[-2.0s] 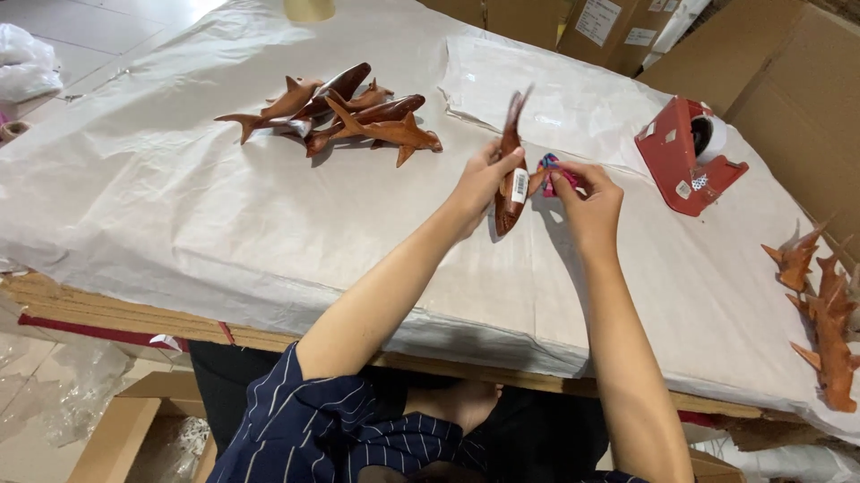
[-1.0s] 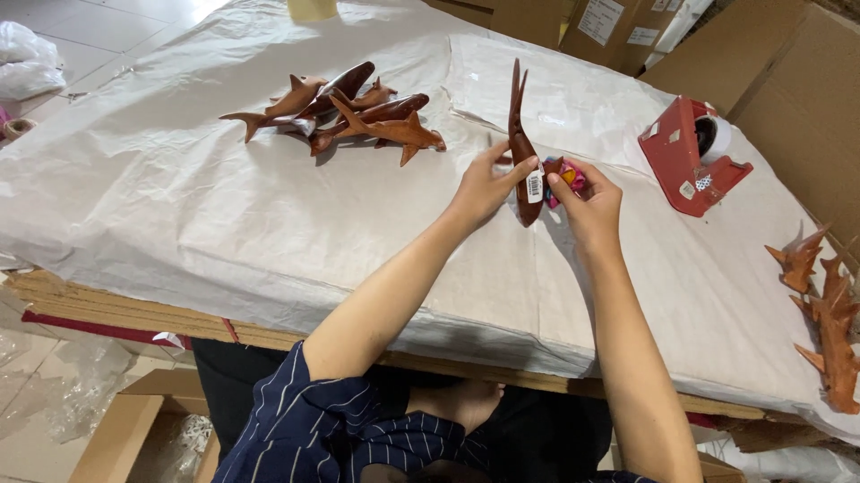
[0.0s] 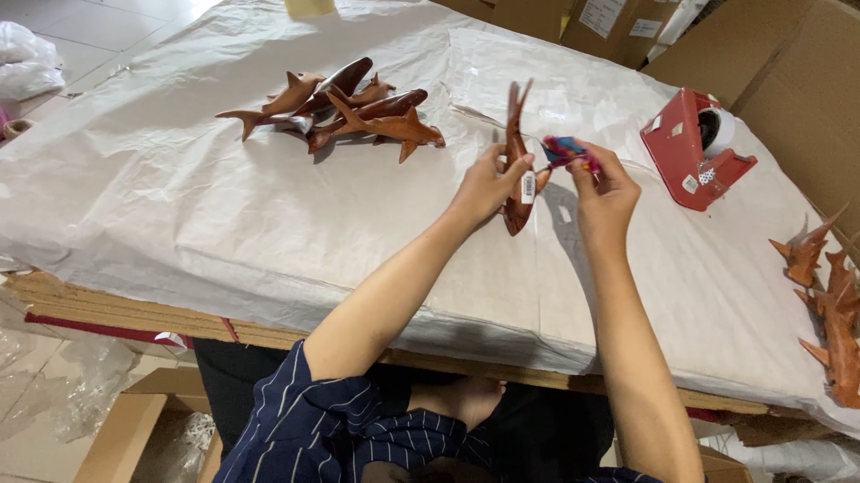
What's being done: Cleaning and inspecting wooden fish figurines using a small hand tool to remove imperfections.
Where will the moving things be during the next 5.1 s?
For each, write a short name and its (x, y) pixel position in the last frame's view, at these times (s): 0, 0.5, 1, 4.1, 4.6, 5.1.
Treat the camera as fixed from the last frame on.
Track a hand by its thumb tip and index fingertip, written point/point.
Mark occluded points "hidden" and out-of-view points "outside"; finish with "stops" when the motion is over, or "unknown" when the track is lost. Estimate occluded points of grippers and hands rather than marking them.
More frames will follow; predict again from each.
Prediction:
wooden shark figurine with barcode sticker: (519, 180) (508, 168) (520, 172) (525, 182) (524, 185) (550, 155)
small multicolored cloth: (568, 153) (562, 162) (544, 191) (549, 196) (551, 199) (563, 200)
left hand: (531, 157)/(517, 155) (527, 137)/(520, 135) (541, 155)/(525, 139) unknown
right hand: (574, 155)/(579, 140) (564, 160)/(573, 164) (535, 178)/(541, 163) (541, 171)/(538, 181) (544, 176)/(542, 184) (557, 174)/(554, 184)

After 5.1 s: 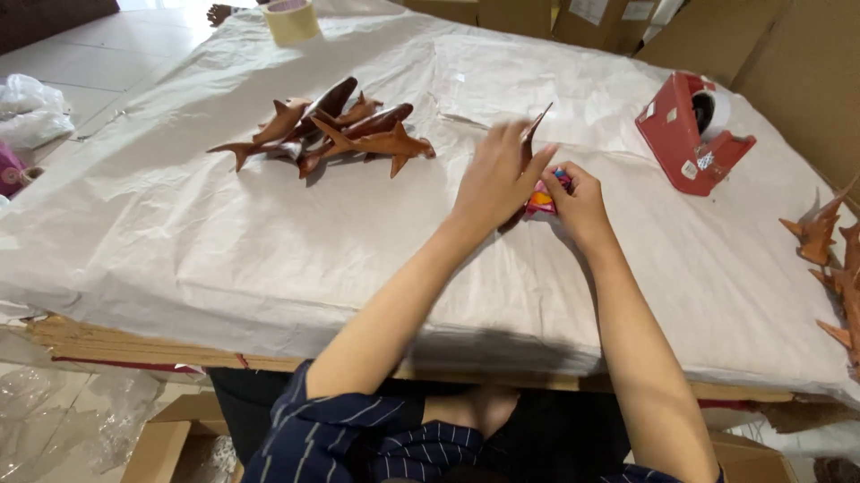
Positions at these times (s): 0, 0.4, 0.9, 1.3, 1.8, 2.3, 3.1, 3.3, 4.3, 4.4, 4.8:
wooden shark figurine with barcode sticker: (527, 150) (514, 175) (488, 160) (505, 173) (481, 152) (487, 149) (488, 159) (485, 159) (501, 163) (501, 167) (490, 161)
small multicolored cloth: (547, 193) (546, 191) (549, 179) (544, 179) (529, 172) (548, 166) (550, 177) (550, 175) (570, 168) (569, 167) (534, 161)
left hand: (560, 152)/(532, 124) (523, 158)/(514, 174) (490, 139)/(498, 153) (518, 151)/(505, 146) (491, 126)/(472, 134) (497, 130)/(482, 134) (508, 133)/(487, 149) (523, 143)/(505, 157) (539, 174)/(524, 151) (542, 186)/(528, 154) (539, 161)/(526, 148)
right hand: (537, 168)/(536, 178) (543, 163)/(541, 164) (550, 169)/(563, 154) (547, 167)/(556, 151) (511, 195)/(531, 150) (529, 174)/(539, 152) (533, 170)/(543, 162) (531, 178)/(540, 160) (560, 168)/(562, 153) (559, 166)/(561, 145) (534, 174)/(527, 151)

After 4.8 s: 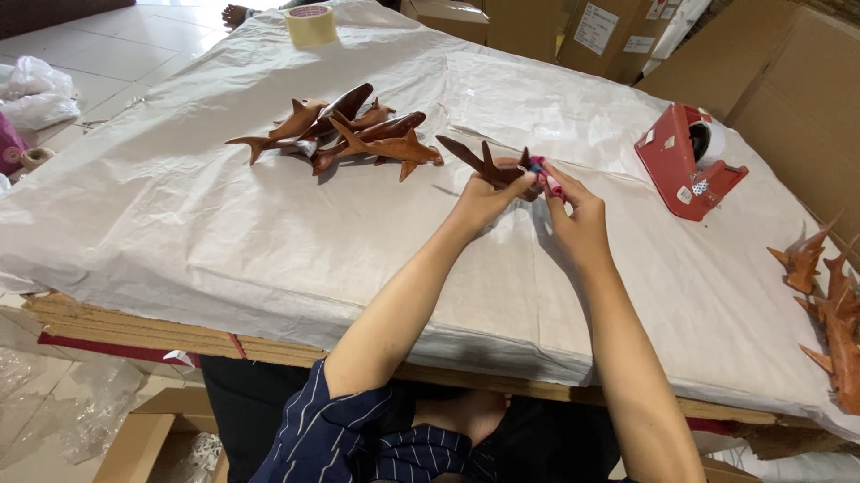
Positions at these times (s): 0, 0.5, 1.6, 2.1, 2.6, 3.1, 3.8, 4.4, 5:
wooden shark figurine with barcode sticker: (503, 173) (503, 177) (499, 177) (502, 175) (515, 185) (512, 184) (516, 194) (523, 181) (527, 196)
small multicolored cloth: (546, 176) (545, 186) (552, 199) (553, 203) (553, 198) (556, 195) (539, 184) (563, 187) (582, 170)
left hand: (550, 176)/(537, 163) (531, 152)/(530, 162) (539, 180)/(519, 176) (524, 175)/(510, 176) (543, 188)/(535, 194) (541, 182)/(526, 200) (526, 166)/(508, 187) (548, 192)/(545, 173) (528, 211)/(542, 176)
right hand: (545, 187)/(539, 165) (538, 190)/(538, 175) (536, 202)/(541, 186) (539, 207)/(545, 194) (542, 205)/(546, 188) (548, 198)/(550, 186) (536, 189)/(528, 180) (552, 188)/(560, 182) (577, 175)/(578, 164)

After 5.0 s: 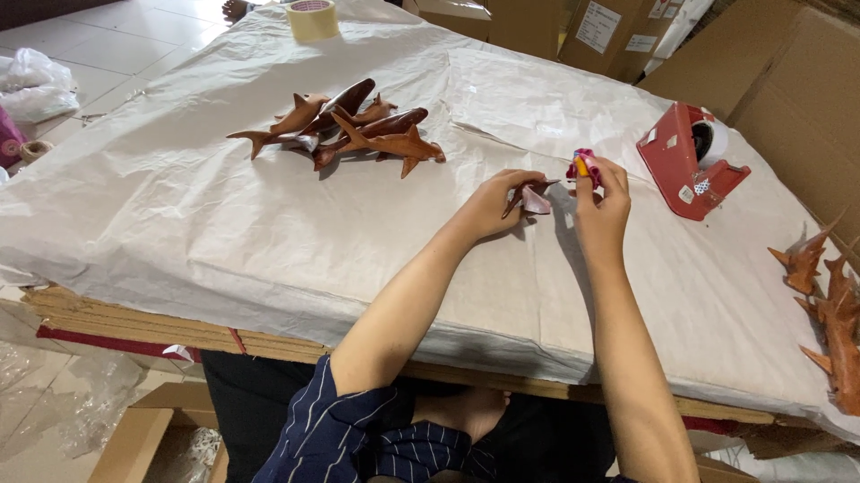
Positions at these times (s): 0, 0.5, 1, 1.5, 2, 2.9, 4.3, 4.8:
wooden shark figurine with barcode sticker: (528, 193) (505, 172) (517, 177) (520, 177) (513, 182) (515, 192) (525, 195) (524, 188)
small multicolored cloth: (583, 168) (540, 206) (560, 178) (552, 187) (553, 203) (557, 198) (562, 191) (551, 173)
left hand: (529, 208)/(543, 174) (504, 147)/(480, 145) (513, 141)/(510, 153) (524, 148)/(519, 163) (493, 136)/(502, 157) (528, 177)/(504, 163) (549, 209)/(533, 174) (538, 205)/(530, 170)
right hand: (578, 173)/(580, 161) (546, 212)/(542, 193) (571, 179)/(569, 165) (543, 196)/(548, 170) (546, 195)/(542, 183) (548, 194)/(546, 189) (550, 190)/(554, 180) (540, 184)/(532, 161)

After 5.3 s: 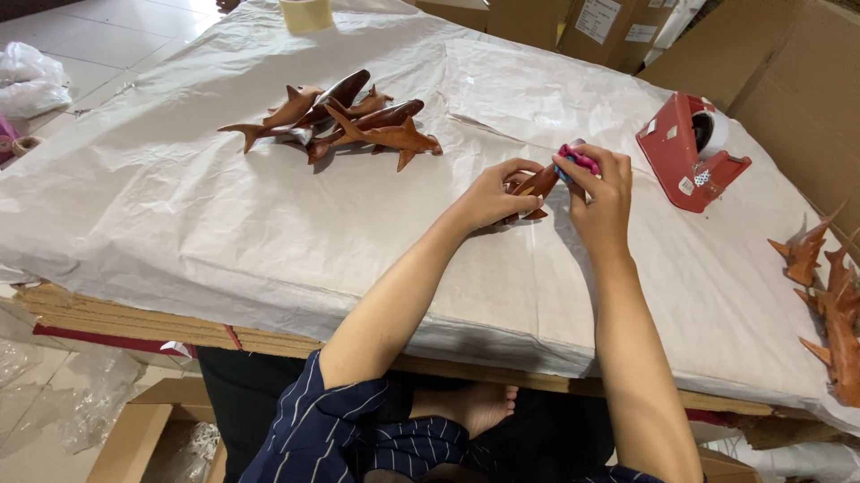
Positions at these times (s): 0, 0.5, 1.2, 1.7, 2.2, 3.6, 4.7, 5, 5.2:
wooden shark figurine with barcode sticker: (535, 186) (538, 195) (526, 176) (510, 183) (506, 170) (517, 160) (518, 163) (512, 150) (489, 139)
small multicolored cloth: (576, 161) (594, 170) (561, 165) (559, 193) (545, 195) (583, 185) (591, 166) (559, 178) (542, 196)
left hand: (544, 212)/(547, 175) (543, 221)/(551, 189) (512, 195)/(536, 167) (503, 199)/(505, 145) (487, 187)/(502, 153) (493, 178)/(480, 104) (525, 161)/(469, 113) (518, 137)/(486, 110) (485, 116)/(468, 110)
right hand: (564, 175)/(553, 160) (584, 174)/(579, 169) (551, 183)/(549, 160) (552, 202)/(551, 187) (544, 192)/(545, 180) (561, 177)/(574, 178) (594, 162)/(591, 140) (551, 175)/(545, 160) (534, 193)/(531, 176)

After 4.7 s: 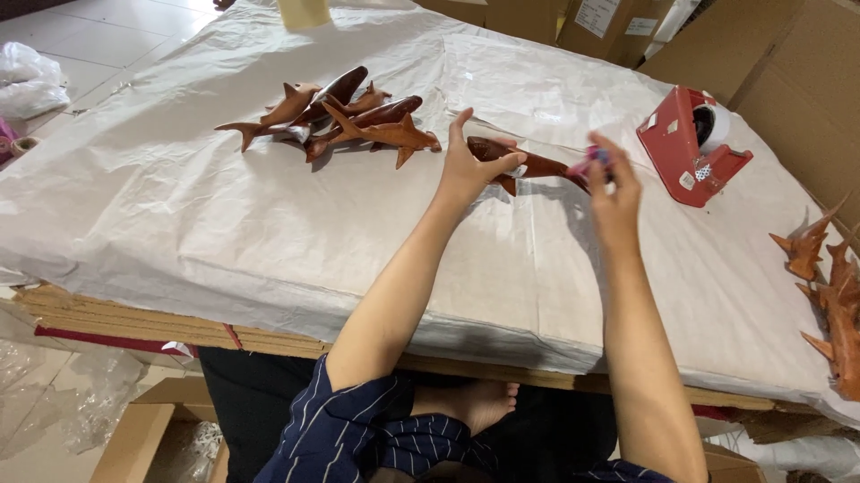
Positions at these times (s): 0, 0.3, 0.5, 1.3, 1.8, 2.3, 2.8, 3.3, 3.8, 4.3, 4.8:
wooden shark figurine with barcode sticker: (517, 161) (512, 148) (488, 137) (484, 135) (480, 134) (481, 141) (490, 148) (493, 150) (497, 144) (491, 138) (483, 144)
small multicolored cloth: (591, 164) (559, 176) (542, 194) (551, 191) (561, 182) (574, 175) (577, 172) (582, 171) (550, 203) (559, 201) (570, 196)
left hand: (525, 159)/(468, 110) (518, 135)/(486, 108) (484, 113)/(467, 107) (462, 111)/(452, 116) (453, 111)/(441, 121) (493, 126)/(468, 130) (505, 133)/(484, 137) (511, 141)/(488, 142) (522, 142)/(495, 133) (507, 127)/(483, 124) (500, 130)/(468, 128)
right hand: (595, 160)/(592, 137) (551, 173)/(545, 158) (534, 192)/(531, 174) (533, 188)/(535, 190) (550, 171)/(551, 191) (565, 163)/(564, 185) (557, 171)/(570, 159) (580, 174)/(609, 145) (532, 197)/(543, 180) (532, 199)/(543, 181) (553, 180)/(563, 170)

